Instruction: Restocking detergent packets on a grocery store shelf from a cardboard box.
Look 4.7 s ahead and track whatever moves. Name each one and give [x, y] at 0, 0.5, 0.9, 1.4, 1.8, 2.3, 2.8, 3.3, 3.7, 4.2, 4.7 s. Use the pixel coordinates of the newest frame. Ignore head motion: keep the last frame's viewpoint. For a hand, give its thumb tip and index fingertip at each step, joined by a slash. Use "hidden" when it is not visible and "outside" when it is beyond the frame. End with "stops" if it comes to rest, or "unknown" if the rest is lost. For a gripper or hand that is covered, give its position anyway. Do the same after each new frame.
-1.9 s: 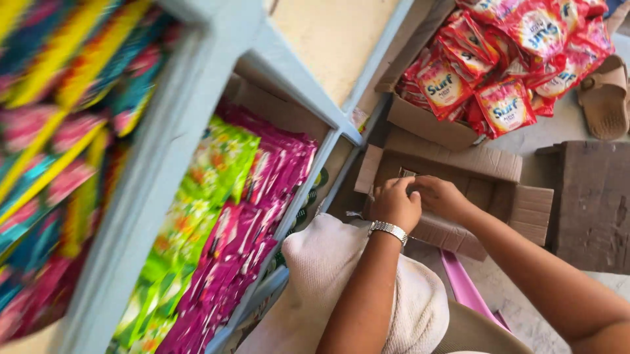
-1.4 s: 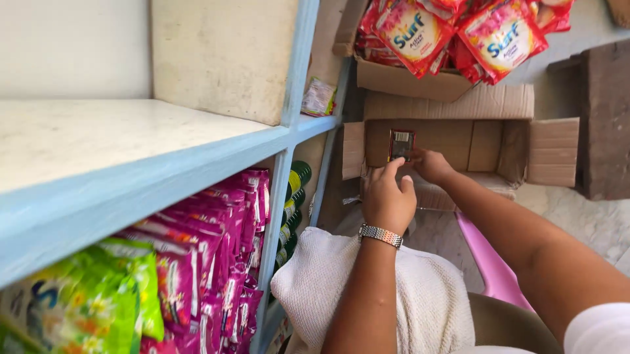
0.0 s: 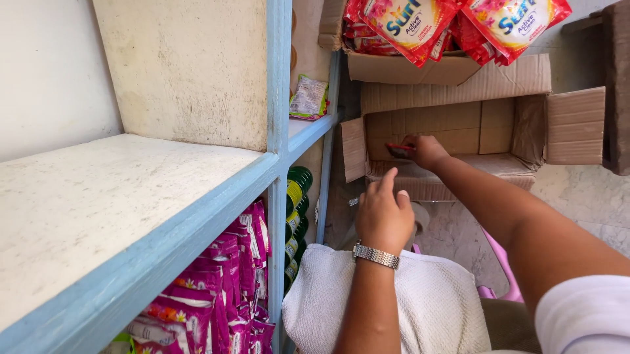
red Downy sachet: [400, 150] [427, 252] outside outside hidden hidden hidden hidden hidden hidden hidden
left hand: [403, 192]/[392, 168] [370, 197]/[362, 186] [377, 231]/[369, 212] [382, 252]/[379, 231] outside/[371, 324] outside unknown
right hand: [406, 153]/[403, 146] [422, 189]/[419, 191] [446, 237]/[434, 222] [457, 265]/[452, 241] outside/[465, 321] outside unknown

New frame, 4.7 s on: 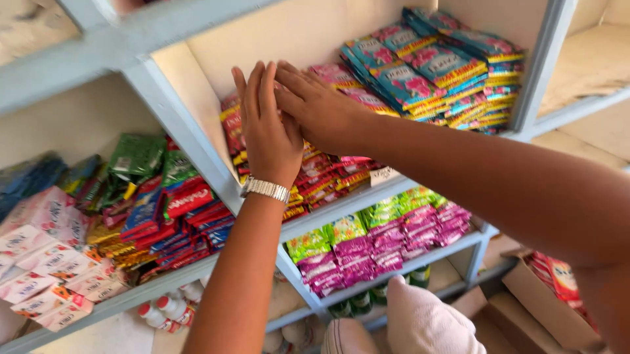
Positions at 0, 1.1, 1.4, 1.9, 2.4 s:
empty brown cardboard box: [507, 325] outside outside outside outside
left hand: [287, 105]/[272, 69] [363, 346]/[358, 334] [373, 346]/[371, 336] [379, 346]/[377, 333] [376, 342]/[376, 331]
right hand: [291, 121]/[265, 86] outside outside outside outside

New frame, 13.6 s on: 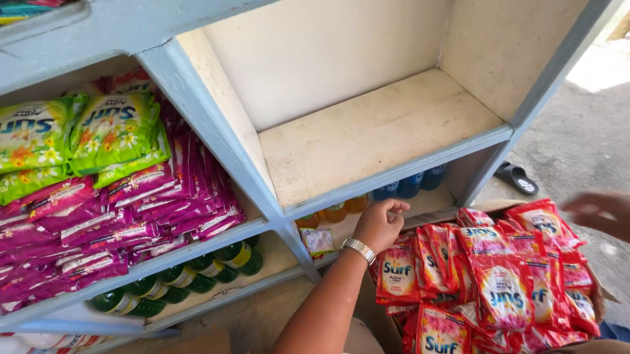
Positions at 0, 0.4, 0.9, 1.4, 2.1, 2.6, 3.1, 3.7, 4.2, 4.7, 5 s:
small bunch of red Surf packets: hidden hidden hidden hidden [434, 238] [432, 231] [432, 227] [430, 217] [420, 206] [421, 206] [412, 198]
left hand: [404, 215]/[409, 204] [401, 226]/[399, 224] [392, 236]/[392, 228] [401, 229]/[402, 222] [420, 227]/[412, 217] [416, 224]/[414, 210] [438, 240]/[430, 219] [417, 214]/[422, 198] [402, 192]/[410, 181] [410, 192]/[402, 182] [398, 182]/[392, 175]

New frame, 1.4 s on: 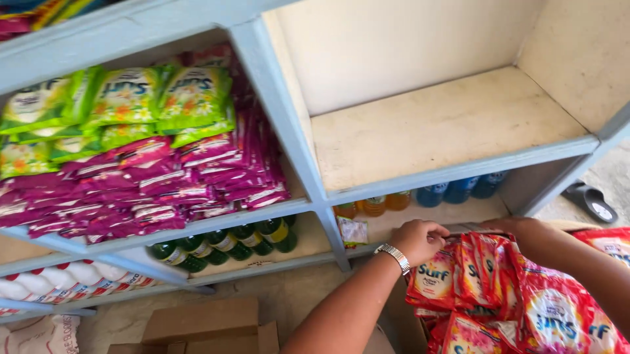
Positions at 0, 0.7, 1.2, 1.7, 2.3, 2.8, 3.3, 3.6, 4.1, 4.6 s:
small bunch of red Surf packets: hidden [481, 257] [480, 250] [481, 246] [481, 236] [470, 222] [472, 223] [463, 212] [444, 179] [400, 148]
left hand: [444, 242]/[447, 235] [466, 243]/[459, 231] [462, 240]/[462, 224] [486, 262]/[479, 237] [466, 230]/[474, 213] [453, 204]/[463, 194] [461, 206]/[454, 193] [449, 194]/[444, 184] [425, 167]/[412, 151] [378, 136]/[366, 129]
right hand: [513, 239]/[483, 223] [507, 241]/[477, 225] [499, 247]/[483, 229] [490, 247]/[476, 233] [497, 252]/[477, 221] [490, 228]/[479, 204] [490, 214]/[476, 215] [485, 225]/[474, 207] [477, 202]/[470, 184] [432, 152]/[433, 138]

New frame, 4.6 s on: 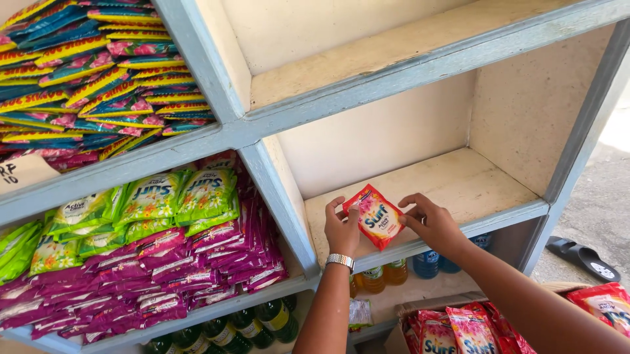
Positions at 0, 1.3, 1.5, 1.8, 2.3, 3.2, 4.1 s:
small bunch of red Surf packets: [375, 216] [450, 175] [454, 172] [448, 168] [458, 161] [457, 159] [460, 155]
left hand: [356, 207]/[346, 200] [453, 201]/[439, 177] [453, 195]/[446, 179] [455, 191]/[454, 176] [455, 195]/[456, 185] [459, 193]/[457, 182] [447, 189]/[454, 173]
right hand: [403, 219]/[403, 207] [469, 192]/[467, 177] [472, 190]/[469, 172] [466, 190]/[453, 170] [473, 183]/[459, 164] [476, 174]/[469, 165] [472, 200]/[466, 195]

